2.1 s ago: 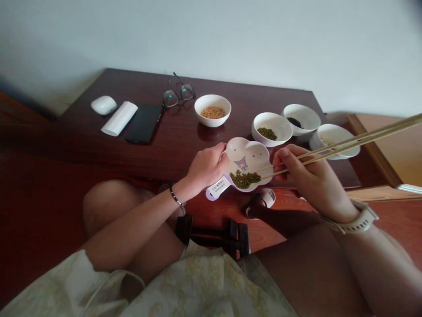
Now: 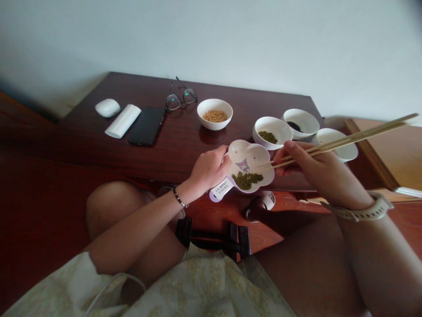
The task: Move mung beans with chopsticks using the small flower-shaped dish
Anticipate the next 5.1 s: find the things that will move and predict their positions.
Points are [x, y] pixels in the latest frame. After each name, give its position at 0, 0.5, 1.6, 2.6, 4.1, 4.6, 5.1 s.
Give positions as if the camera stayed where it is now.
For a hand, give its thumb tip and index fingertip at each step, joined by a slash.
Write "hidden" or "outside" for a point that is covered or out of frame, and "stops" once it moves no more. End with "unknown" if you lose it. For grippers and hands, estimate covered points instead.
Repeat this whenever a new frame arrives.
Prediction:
pair of wooden chopsticks: [333, 145] [302, 153] [288, 154] [291, 153] [298, 150] stops
right hand: [283, 141]/[277, 162] [264, 151]/[260, 169] [252, 152]/[250, 169] [257, 152]/[256, 171] [265, 148]/[264, 165] [264, 149]/[265, 167] [261, 150]/[261, 168]

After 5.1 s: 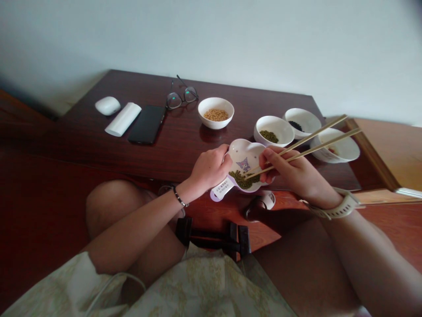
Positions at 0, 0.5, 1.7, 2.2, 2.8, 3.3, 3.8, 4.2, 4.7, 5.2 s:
pair of wooden chopsticks: [299, 151] [299, 149] [299, 148] [301, 148] [299, 150] [298, 150] [298, 150] [289, 152] [286, 153] [285, 153]
right hand: [262, 149]/[262, 167] [264, 147]/[265, 165] [266, 147]/[267, 164] [267, 147]/[269, 165] [263, 150]/[266, 167] [263, 150]/[266, 167] [261, 151]/[265, 167] [255, 156]/[259, 171] [253, 157]/[256, 170] [250, 160]/[253, 172]

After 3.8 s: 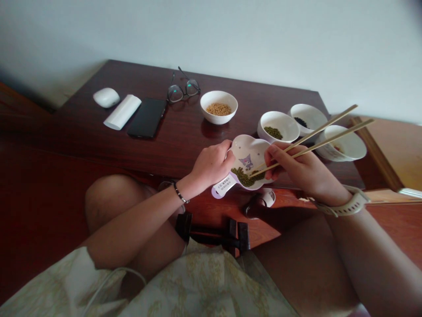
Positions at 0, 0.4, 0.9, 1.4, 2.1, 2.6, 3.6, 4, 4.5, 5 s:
pair of wooden chopsticks: [305, 146] [296, 148] [292, 149] [291, 149] [289, 147] [289, 148] [278, 141] [279, 141] [288, 140] [305, 144]
right hand: [266, 146]/[269, 164] [260, 152]/[263, 168] [257, 153]/[260, 167] [254, 156]/[256, 169] [251, 157]/[254, 171] [251, 158]/[253, 170] [238, 165]/[241, 174] [240, 165]/[244, 172] [246, 161]/[247, 169] [256, 155]/[254, 161]

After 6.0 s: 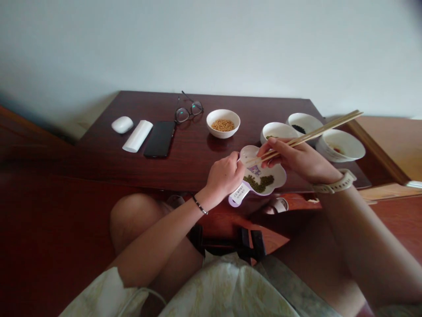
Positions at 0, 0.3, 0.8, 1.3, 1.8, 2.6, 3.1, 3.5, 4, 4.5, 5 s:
pair of wooden chopsticks: [303, 139] [303, 142] [299, 149] [316, 140] [322, 139] [324, 138] [316, 141] [323, 142] [319, 142] [315, 144] [314, 144]
right hand: [266, 141]/[261, 156] [267, 148]/[268, 163] [262, 160]/[263, 174] [276, 148]/[274, 165] [279, 149]/[282, 165] [280, 149]/[283, 164] [277, 151]/[282, 166] [278, 158]/[282, 170] [279, 153]/[283, 168] [276, 155]/[280, 170] [274, 156]/[279, 170]

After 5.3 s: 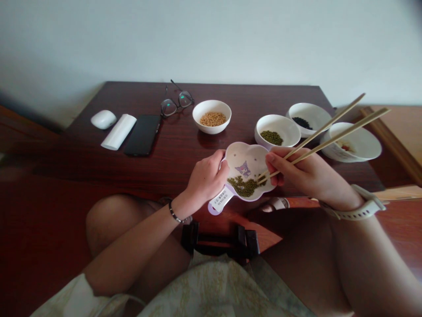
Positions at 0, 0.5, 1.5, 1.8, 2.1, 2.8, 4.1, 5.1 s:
small flower-shaped dish: [248, 171] [248, 171] [245, 171] [243, 171] [241, 168] [234, 159] stops
pair of wooden chopsticks: [315, 144] [315, 143] [298, 154] [295, 151] [307, 142] [290, 151] [301, 141] [346, 131]
left hand: [225, 160]/[228, 162] [225, 160]/[227, 163] [225, 160]/[228, 163] [225, 160]/[229, 162] [223, 157]/[228, 155] [215, 149]/[219, 148] stops
right hand: [265, 158]/[273, 174] [267, 157]/[274, 172] [253, 167]/[258, 182] [251, 163]/[259, 179] [256, 155]/[257, 161] [255, 150]/[255, 168] [276, 131]/[273, 153] [316, 113]/[304, 132]

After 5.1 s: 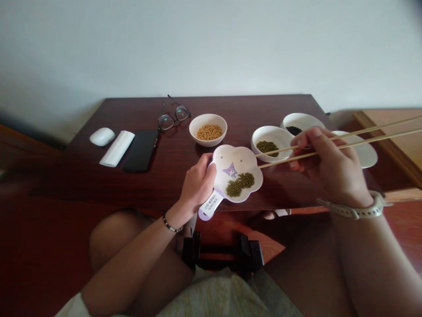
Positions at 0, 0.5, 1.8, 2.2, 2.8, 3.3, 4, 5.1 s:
small flower-shaped dish: [235, 173] [235, 174] [236, 175] [237, 174] [239, 175] [241, 177] stops
pair of wooden chopsticks: [340, 146] [289, 161] [283, 163] [284, 163] [317, 149] [316, 150] [292, 162] [292, 163]
left hand: [214, 164]/[218, 160] [214, 164]/[218, 159] [215, 164]/[220, 160] [216, 165]/[220, 161] [217, 166]/[220, 164] [220, 167]/[221, 169] [220, 168]/[222, 168] [221, 168]/[221, 172]
right hand: [309, 129]/[299, 146] [263, 155]/[260, 174] [257, 158]/[258, 177] [260, 157]/[261, 176] [293, 136]/[289, 155] [288, 139]/[283, 157] [262, 158]/[261, 175] [260, 161]/[260, 178]

